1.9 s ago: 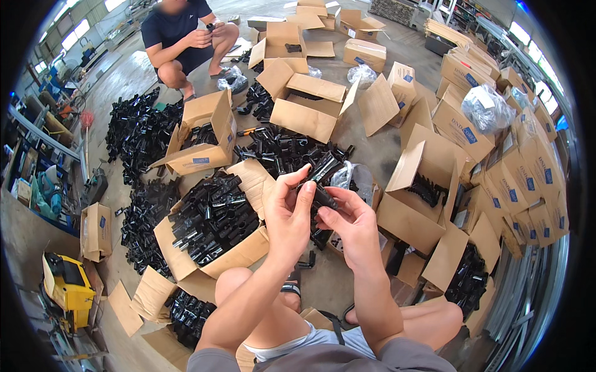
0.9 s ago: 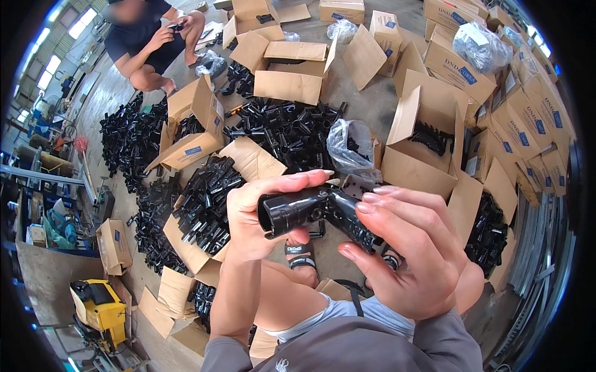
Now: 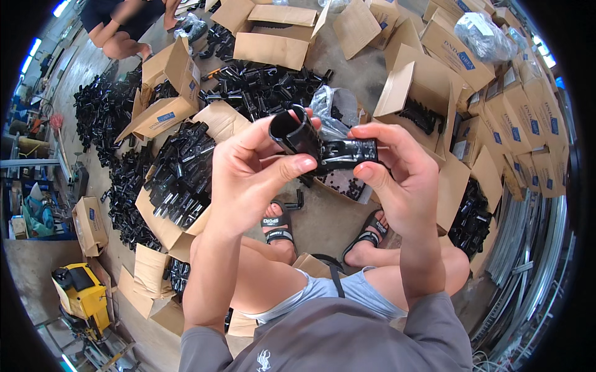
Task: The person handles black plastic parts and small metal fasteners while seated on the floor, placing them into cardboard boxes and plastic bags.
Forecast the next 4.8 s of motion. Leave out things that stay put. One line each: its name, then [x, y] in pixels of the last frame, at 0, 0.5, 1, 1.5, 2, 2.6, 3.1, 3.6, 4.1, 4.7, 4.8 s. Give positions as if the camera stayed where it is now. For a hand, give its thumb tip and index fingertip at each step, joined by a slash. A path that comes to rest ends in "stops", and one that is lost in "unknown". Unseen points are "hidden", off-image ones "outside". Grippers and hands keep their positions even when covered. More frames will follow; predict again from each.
black elbow pipe joint: [322, 149] [289, 133] [265, 104] [268, 102] [271, 109] [297, 106] [307, 112] [323, 118] [324, 149] [311, 138] [311, 139]
small black bolt: hidden hidden hidden hidden [352, 100] [326, 116] [333, 124] [325, 139] hidden hidden hidden
left hand: [313, 164]/[303, 117] [281, 147]/[266, 107] [263, 120]/[235, 83] [263, 117]/[237, 80] [258, 105]/[249, 88] [263, 106]/[282, 100] [290, 115]/[274, 90] [325, 142]/[307, 104] [313, 140]/[319, 132] [287, 127]/[295, 130] [291, 126]/[295, 128]
right hand: [353, 168]/[358, 133] [398, 71]/[372, 65] [335, 109]/[336, 111] [336, 112]/[338, 112] [351, 100]/[354, 98] [334, 127]/[341, 114] [345, 128]/[349, 113] [348, 131]/[340, 118] [334, 141]/[327, 130] [355, 166]/[355, 165] [353, 179]/[353, 176]

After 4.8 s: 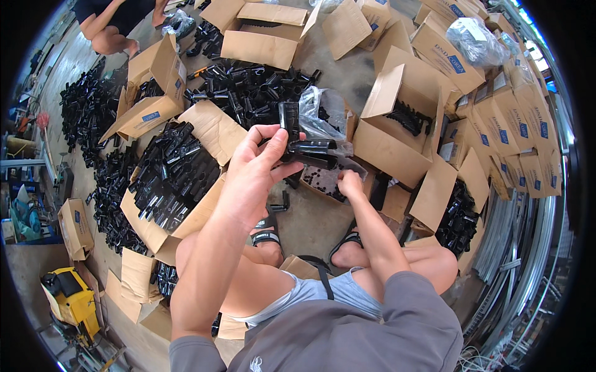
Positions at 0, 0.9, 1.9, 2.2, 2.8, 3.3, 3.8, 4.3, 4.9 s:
black elbow pipe joint: [302, 143] [306, 124] [295, 126] [294, 122] [292, 119] [288, 117] [287, 118] [292, 119] [305, 119]
small black nut: hidden [364, 123] [306, 131] [306, 126] [304, 126] hidden hidden hidden hidden
left hand: [281, 130]/[286, 132] [291, 132]/[282, 116] [290, 139]/[277, 120] [288, 139]/[275, 120] [286, 137]/[275, 117] [283, 137]/[274, 115] [283, 136]/[272, 113] [287, 137]/[279, 115] [301, 138]/[291, 117]
right hand: [340, 180]/[340, 177] [364, 131]/[364, 118] [310, 140]/[316, 130] [311, 135]/[318, 126] [306, 137]/[319, 125] [306, 136]/[310, 124] [309, 135]/[311, 126] [310, 136]/[313, 128] [322, 133]/[324, 120]

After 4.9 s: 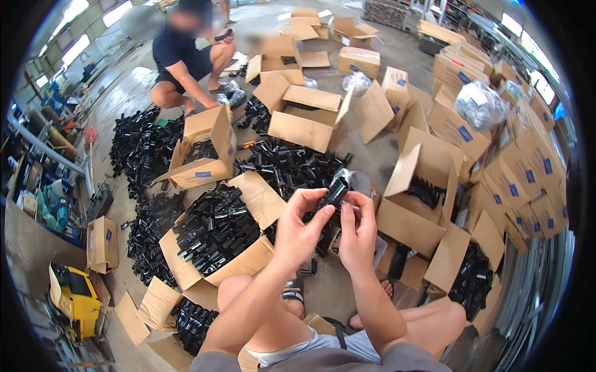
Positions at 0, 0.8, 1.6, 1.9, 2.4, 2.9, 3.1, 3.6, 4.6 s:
black elbow pipe joint: [334, 195] [374, 251] [491, 276] hidden hidden hidden hidden hidden hidden
bunch of black joint halves: hidden hidden hidden hidden hidden hidden hidden [438, 202] [425, 212]
left hand: [331, 208]/[325, 193] [354, 251]/[362, 223] [320, 235]/[322, 222] [315, 251]/[309, 251] [313, 275]/[308, 268] [318, 265]/[310, 266] [321, 269]/[311, 270] [320, 275]/[313, 276] [320, 277]/[313, 276]
right hand: [345, 205]/[347, 197] [375, 257]/[373, 244] [499, 270]/[500, 266] [515, 276]/[507, 275] [395, 271]/[395, 265] [403, 234]/[402, 231] [418, 206]/[424, 205] [445, 196]/[450, 192] [429, 218]/[425, 224]

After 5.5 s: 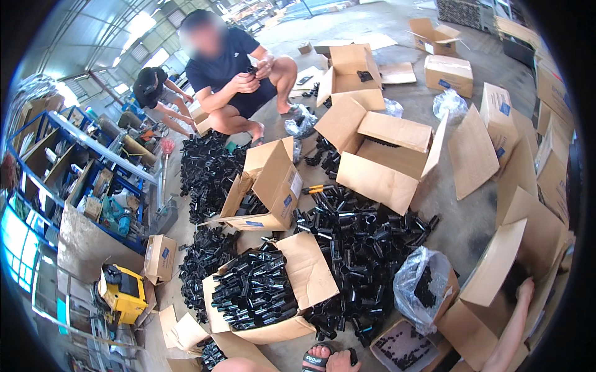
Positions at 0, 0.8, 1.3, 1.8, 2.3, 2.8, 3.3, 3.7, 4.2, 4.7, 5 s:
black elbow pipe joint: [351, 356] [358, 347] [362, 342] [363, 338] [364, 335] [370, 344] outside outside outside outside outside
bunch of black joint halves: [514, 284] [516, 299] [546, 275] [494, 327] [425, 366] outside stops
left hand: [357, 362]/[348, 357] [365, 356]/[356, 351] [370, 349]/[357, 340] [366, 356]/[360, 346] [364, 347]/[358, 341] [370, 356]/[371, 346] outside/[339, 369] outside outside outside outside
right hand: [527, 281]/[527, 283] [527, 281]/[530, 282] [553, 266]/[545, 267] outside outside/[370, 366] outside outside outside outside outside outside

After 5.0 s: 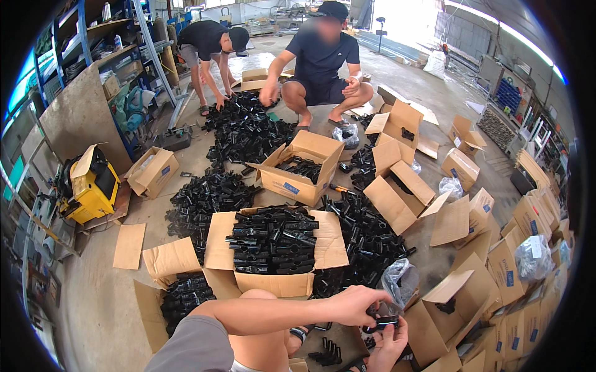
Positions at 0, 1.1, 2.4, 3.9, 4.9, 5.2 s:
black elbow pipe joint: [382, 321] [392, 303] [386, 281] [386, 267] [386, 252] [390, 258]
left hand: [371, 323]/[387, 301] [392, 299]/[397, 286] [379, 288]/[387, 268] [388, 277]/[388, 257] [375, 237]/[381, 236] [384, 245]/[385, 236]
right hand: [391, 321]/[392, 314] [410, 318]/[413, 307] [408, 279]/[408, 278] [404, 291]/[404, 288] [396, 274]/[402, 273] [396, 273]/[401, 271]

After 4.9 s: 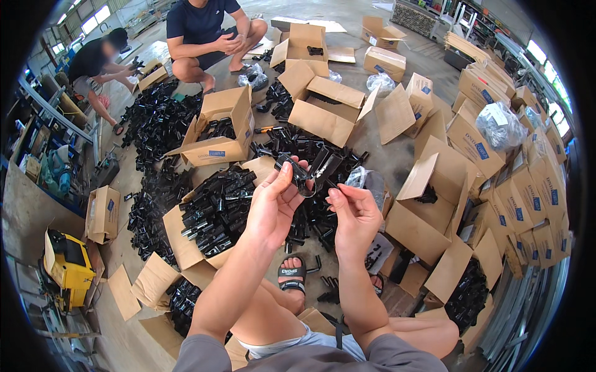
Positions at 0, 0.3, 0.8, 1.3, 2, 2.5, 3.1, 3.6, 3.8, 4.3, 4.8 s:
black elbow pipe joint: [309, 174] [314, 179] [331, 185] [341, 189] [342, 213] [342, 221] [347, 220] [342, 226] [329, 217] [323, 206] [327, 203]
small black bolt: [332, 184] [332, 188] [338, 203] hidden hidden hidden hidden hidden hidden hidden hidden
left hand: [287, 164]/[296, 160] [297, 168]/[298, 157] [323, 190]/[316, 159] [337, 206]/[338, 177] [336, 202]/[342, 206] [340, 204]/[343, 209] [339, 202]/[346, 204] [339, 207]/[341, 212] [323, 200]/[327, 204] [320, 193]/[316, 193] [326, 191]/[322, 190]
right hand: [334, 192]/[341, 188] [335, 190]/[340, 186] [347, 198]/[347, 187] [349, 194]/[343, 189] [341, 212]/[346, 202] [359, 212]/[359, 209] [363, 211]/[364, 205] [359, 211]/[363, 206] [390, 200]/[385, 198] [356, 247]/[356, 244] [355, 243]/[353, 240]

